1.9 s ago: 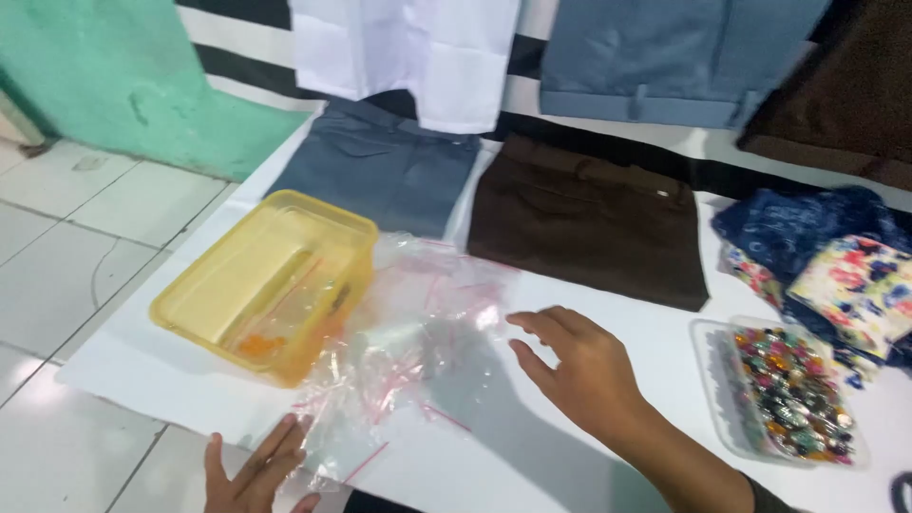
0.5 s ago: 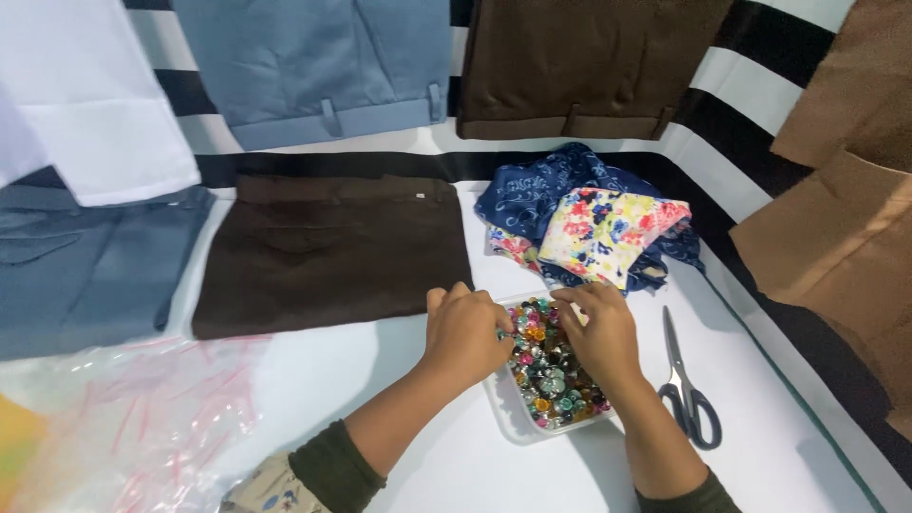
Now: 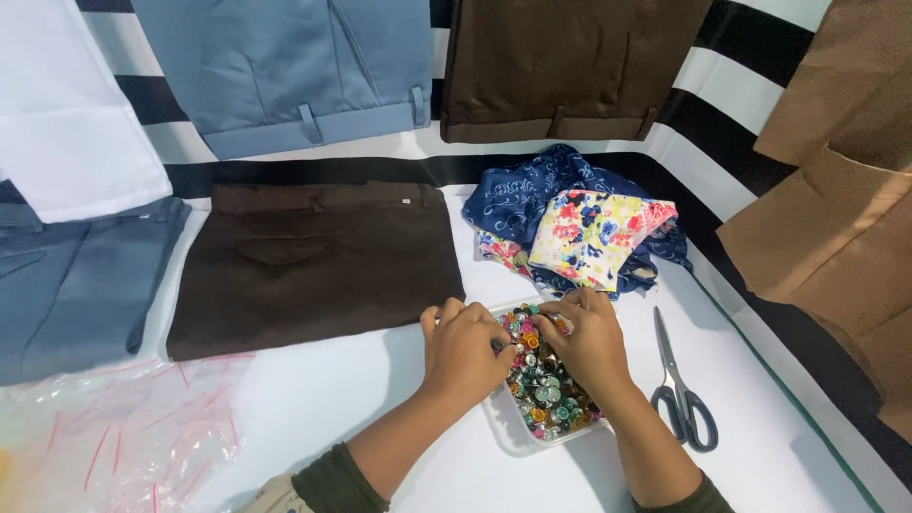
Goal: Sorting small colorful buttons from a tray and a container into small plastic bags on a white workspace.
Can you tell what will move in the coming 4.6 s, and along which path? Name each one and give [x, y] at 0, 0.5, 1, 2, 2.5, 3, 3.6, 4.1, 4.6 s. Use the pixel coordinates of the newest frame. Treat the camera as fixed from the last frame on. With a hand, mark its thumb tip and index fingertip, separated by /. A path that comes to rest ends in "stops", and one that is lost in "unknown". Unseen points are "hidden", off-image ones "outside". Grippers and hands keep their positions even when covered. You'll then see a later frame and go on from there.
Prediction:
teal button: [496, 339] [496, 334] [453, 351] [359, 388] stops
teal button: hidden hidden hidden hidden hidden hidden [492, 337] [354, 388] [354, 397]
left hand: [508, 350]/[503, 345] [507, 335]/[511, 324] [384, 384]/[385, 369] [348, 379]/[360, 356] [485, 346]/[490, 344] [496, 353]/[490, 350] [491, 344]/[490, 336] [352, 405]/[350, 388] [348, 414]/[351, 399]
right hand: [541, 320]/[542, 311] [541, 309]/[542, 306] [391, 418]/[391, 407] [373, 388]/[362, 387] [561, 302]/[550, 301] [543, 309]/[539, 313] [541, 310]/[538, 312] [423, 380]/[415, 375] [377, 396]/[376, 401]

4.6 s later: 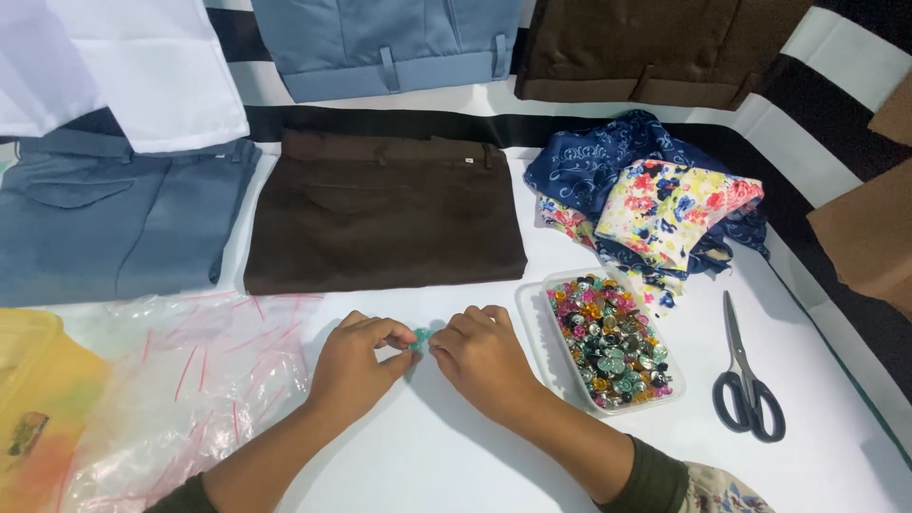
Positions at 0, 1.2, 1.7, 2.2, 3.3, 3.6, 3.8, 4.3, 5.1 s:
left hand: [410, 358]/[414, 345] [414, 329]/[418, 308] [547, 305]/[555, 298] [569, 299]/[570, 286] [570, 295]/[575, 289] [573, 297]/[575, 291] [575, 299]/[579, 292] [576, 293]/[577, 288] [577, 285]/[594, 266]
right hand: [439, 344]/[438, 349] [486, 308]/[484, 291] [610, 275]/[613, 269] [601, 286]/[602, 280] [610, 283]/[606, 277] [616, 286]/[607, 276] [622, 289]/[611, 280] [612, 288]/[603, 276] [608, 286]/[602, 275]

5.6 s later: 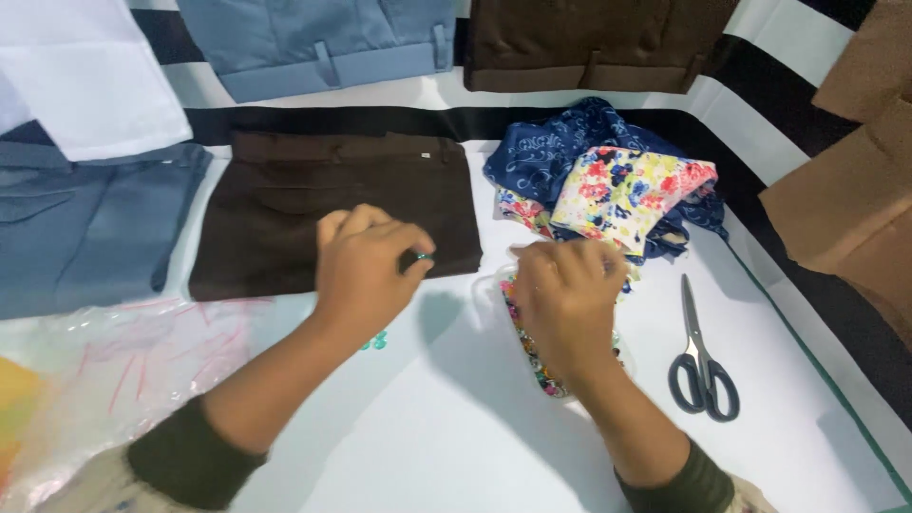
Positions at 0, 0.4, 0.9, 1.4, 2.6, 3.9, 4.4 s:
teal button: [423, 256] [354, 350] [358, 357] hidden [358, 355] stops
teal button: hidden [397, 349] hidden hidden [378, 359] stops
left hand: [418, 265]/[425, 253] [347, 357]/[350, 355] [357, 365]/[351, 345] [385, 349]/[389, 308] [540, 377]/[527, 383] [550, 385]/[535, 379] [549, 383]/[539, 378]
right hand: [530, 255]/[523, 257] [401, 356]/[377, 339] [381, 350]/[348, 324] [414, 359]/[389, 331] [584, 388]/[571, 363] stops

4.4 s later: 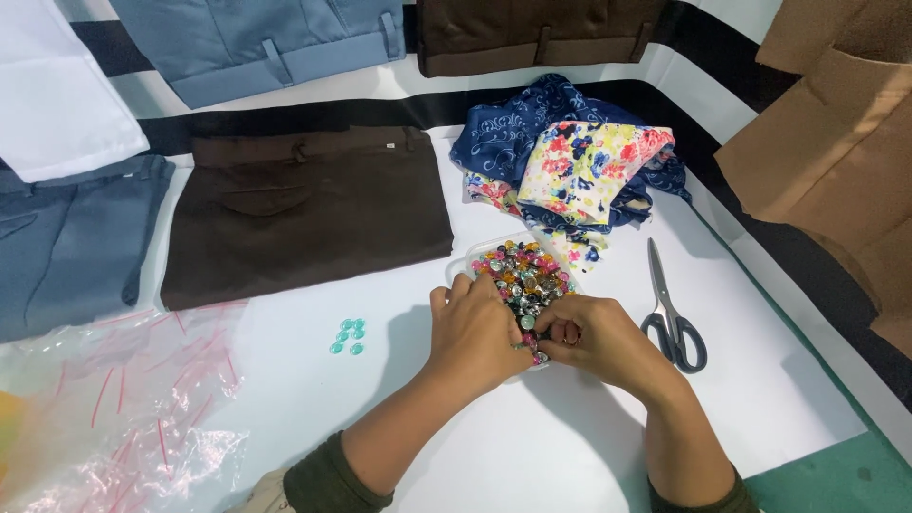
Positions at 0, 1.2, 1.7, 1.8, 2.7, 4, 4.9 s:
small clear zip bag: hidden hidden hidden hidden hidden [242, 387] [261, 400]
teal button: [526, 339] [329, 375] [317, 371] [317, 371] [317, 371] hidden hidden
teal button: hidden [359, 377] [347, 363] [336, 366] [318, 374] hidden hidden
left hand: [520, 353]/[511, 349] [329, 382]/[323, 376] [281, 347]/[270, 318] [253, 329]/[231, 294] [213, 393]/[220, 362] [250, 381]/[238, 393] [270, 397]/[255, 403]
right hand: [548, 353]/[537, 330] [363, 380]/[354, 375] [354, 372]/[345, 357] [339, 368]/[326, 355] [182, 490]/[178, 488] [254, 380]/[246, 382] [263, 398]/[245, 391]

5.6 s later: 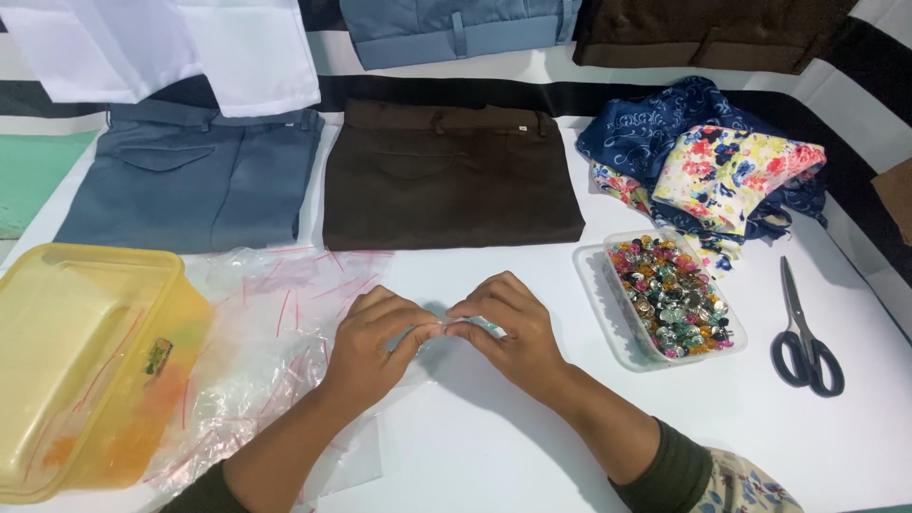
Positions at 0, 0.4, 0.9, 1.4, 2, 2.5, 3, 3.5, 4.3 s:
left hand: [434, 324]/[441, 326] [438, 327]/[417, 330] [439, 331]/[429, 352] [455, 360]/[452, 309] [443, 341]/[435, 296] [446, 338]/[435, 294] [447, 338]/[438, 297] stops
right hand: [446, 325]/[446, 316] [451, 321]/[452, 324] [444, 342]/[436, 340] [448, 347]/[444, 331] [477, 322]/[471, 310] [463, 304]/[461, 292] [493, 312]/[493, 305] [479, 307]/[484, 301] [479, 310]/[475, 303]

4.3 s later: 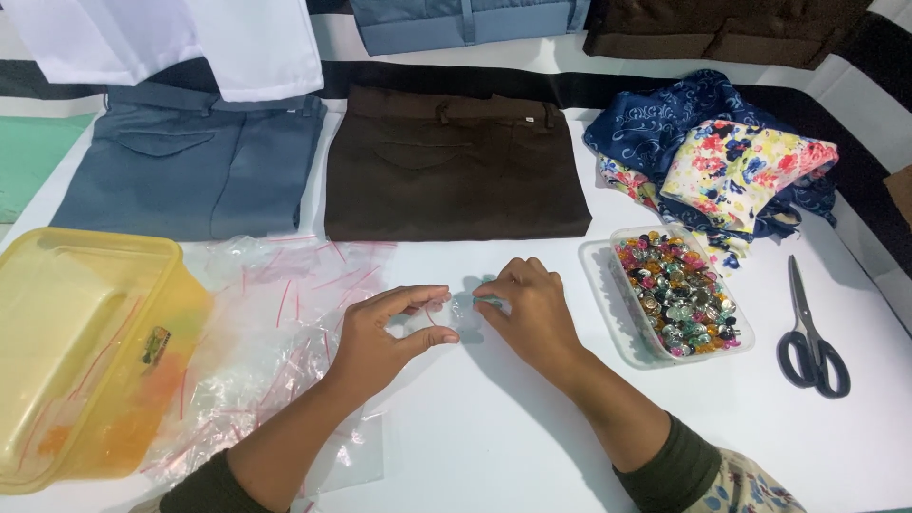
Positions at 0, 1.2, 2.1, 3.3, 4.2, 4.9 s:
left hand: [454, 336]/[447, 292] [454, 334]/[445, 290] [455, 331]/[442, 278] [452, 331]/[428, 259] [447, 326]/[417, 251] [452, 330]/[424, 250]
right hand: [485, 303]/[481, 297] [490, 294]/[484, 286] [453, 315]/[450, 302] [471, 287]/[463, 281] [501, 311]/[495, 303] [452, 314]/[447, 306]

